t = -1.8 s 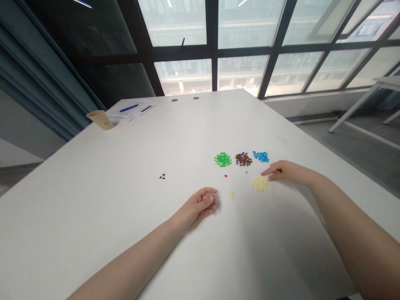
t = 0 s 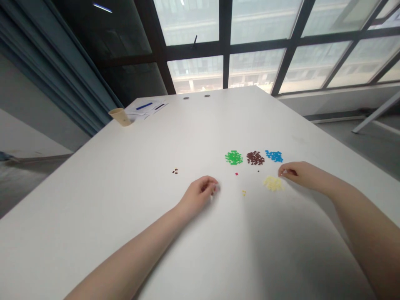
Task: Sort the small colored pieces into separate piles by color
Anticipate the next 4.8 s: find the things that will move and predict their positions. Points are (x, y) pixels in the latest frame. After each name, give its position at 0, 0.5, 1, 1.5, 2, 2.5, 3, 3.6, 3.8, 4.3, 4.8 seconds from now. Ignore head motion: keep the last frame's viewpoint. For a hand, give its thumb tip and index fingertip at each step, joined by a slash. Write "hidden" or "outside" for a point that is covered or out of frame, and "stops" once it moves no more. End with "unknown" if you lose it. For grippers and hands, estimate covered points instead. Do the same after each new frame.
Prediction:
small yellow piece: hidden hidden (227, 198) (235, 213) (267, 172) (273, 175) hidden hidden hidden hidden hidden
small brown piece: (176, 169) (176, 169) (176, 169) (176, 169) (176, 169) (176, 169) (176, 169) (176, 169) (183, 172) (201, 182) (225, 195)
left hand: (215, 184)/(217, 185) (181, 170)/(185, 171) (230, 200)/(229, 198) (235, 214)/(234, 212) (232, 207)/(234, 202) (229, 202)/(232, 203) (219, 188)/(221, 190) (171, 168)/(179, 168) (173, 169)/(179, 170) (173, 167)/(176, 168) (226, 195)/(225, 194)
right hand: (282, 175)/(279, 178) (275, 171)/(271, 173) (255, 190)/(249, 189) (241, 213)/(236, 213) (269, 172)/(266, 173) (276, 174)/(273, 177) (281, 170)/(273, 170) (258, 185)/(248, 183) (258, 184)/(249, 182) (259, 182)/(250, 181) (255, 187)/(247, 185)

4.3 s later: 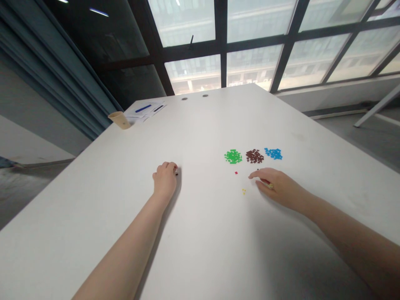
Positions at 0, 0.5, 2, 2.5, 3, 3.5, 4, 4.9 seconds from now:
small brown piece: (201, 182) (225, 194) (267, 163) (263, 162) hidden hidden hidden hidden
small yellow piece: hidden (175, 172) (175, 172) (175, 172) (188, 178) (204, 185) (222, 194) (235, 214)
left hand: (174, 168)/(177, 168) (226, 195)/(225, 193) (232, 199)/(227, 196) (231, 198)/(227, 196) (173, 172)/(178, 170) (174, 170)/(175, 173) (223, 194)/(220, 195) (236, 214)/(235, 213)
right hand: (259, 181)/(250, 179) (255, 186)/(247, 184) (270, 163)/(270, 165) (264, 161)/(266, 164) (261, 172)/(265, 177) (259, 174)/(262, 178) (249, 193)/(253, 198) (240, 215)/(239, 217)

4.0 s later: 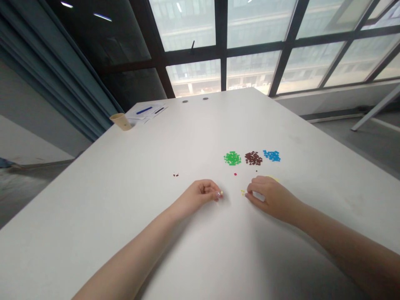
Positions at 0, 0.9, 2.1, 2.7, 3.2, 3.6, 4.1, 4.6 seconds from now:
small yellow piece: (221, 193) (234, 213) (267, 180) hidden hidden hidden hidden hidden
small brown piece: (174, 175) (174, 175) (174, 175) hidden hidden hidden hidden (228, 201)
left hand: (222, 194)/(220, 196) (235, 214)/(233, 213) (224, 192)/(226, 199) (171, 176)/(173, 173) (175, 175)/(174, 173) (207, 183)/(208, 184) (225, 194)/(225, 195) (229, 198)/(230, 203)
right hand: (248, 194)/(252, 199) (238, 215)/(238, 217) (270, 179)/(268, 182) (267, 182)/(265, 186) (267, 183)/(265, 187) (261, 187)/(258, 191) (242, 201)/(238, 203) (237, 204)/(233, 202)

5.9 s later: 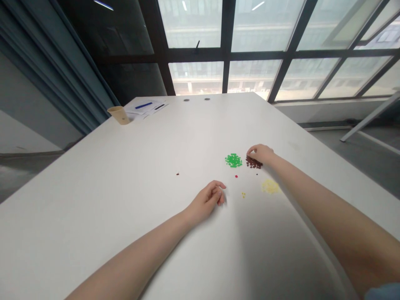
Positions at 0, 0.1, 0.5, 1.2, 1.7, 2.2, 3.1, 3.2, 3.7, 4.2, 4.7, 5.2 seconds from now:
small brown piece: (177, 174) (177, 174) hidden hidden hidden (220, 187) (229, 199) (228, 200) (234, 192) (262, 158) hidden hidden
left hand: (223, 192)/(226, 190) (222, 192)/(225, 190) (180, 176)/(183, 173) (177, 176)/(181, 173) (190, 176)/(196, 175) (217, 185)/(208, 179) (227, 197)/(221, 189) (228, 197)/(221, 190) (228, 194)/(221, 190) (224, 191)/(219, 189) (225, 191)/(219, 190) (193, 179)/(198, 178)
right hand: (250, 155)/(248, 155) (253, 154)/(249, 154) (249, 176)/(242, 177) (247, 188)/(243, 189) (246, 189)/(243, 192) (244, 192)/(241, 194) (233, 202)/(231, 202) (232, 202)/(231, 203) (237, 191)/(236, 193) (263, 157)/(263, 159) (262, 156)/(260, 159) (245, 193)/(240, 192)

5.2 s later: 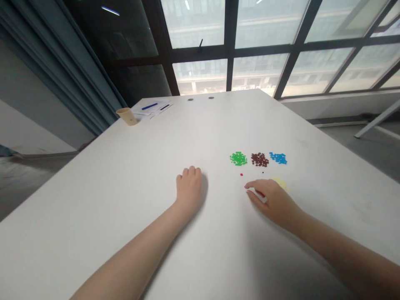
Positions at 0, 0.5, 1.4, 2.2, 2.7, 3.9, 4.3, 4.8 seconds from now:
small yellow piece: hidden hidden (226, 191) (228, 189) (228, 193) (235, 205) (259, 177) (268, 178)
left hand: (198, 177)/(203, 176) (179, 174)/(182, 174) (229, 189)/(227, 194) (228, 188)/(230, 192) (227, 193)/(228, 195) (236, 207)/(234, 208) (236, 201)/(237, 203) (235, 198)/(237, 204)
right hand: (250, 191)/(245, 190) (250, 189)/(245, 189) (246, 194)/(241, 196) (244, 199)/(240, 199) (245, 199)/(239, 199) (240, 206)/(238, 209) (261, 180)/(259, 182) (271, 177)/(269, 180)

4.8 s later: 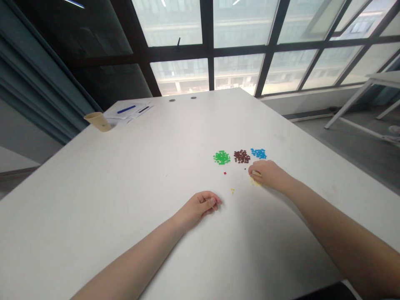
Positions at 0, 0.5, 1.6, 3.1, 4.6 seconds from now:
small yellow piece: (167, 176) (167, 176) hidden (222, 206) hidden
left hand: (217, 199)/(220, 204) (214, 190)/(217, 199) (165, 175)/(165, 175) (217, 212)/(220, 209) (162, 174)/(161, 177)
right hand: (252, 173)/(251, 176) (255, 171)/(251, 174) (244, 180)/(243, 184) (225, 208)/(224, 209) (251, 170)/(250, 173)

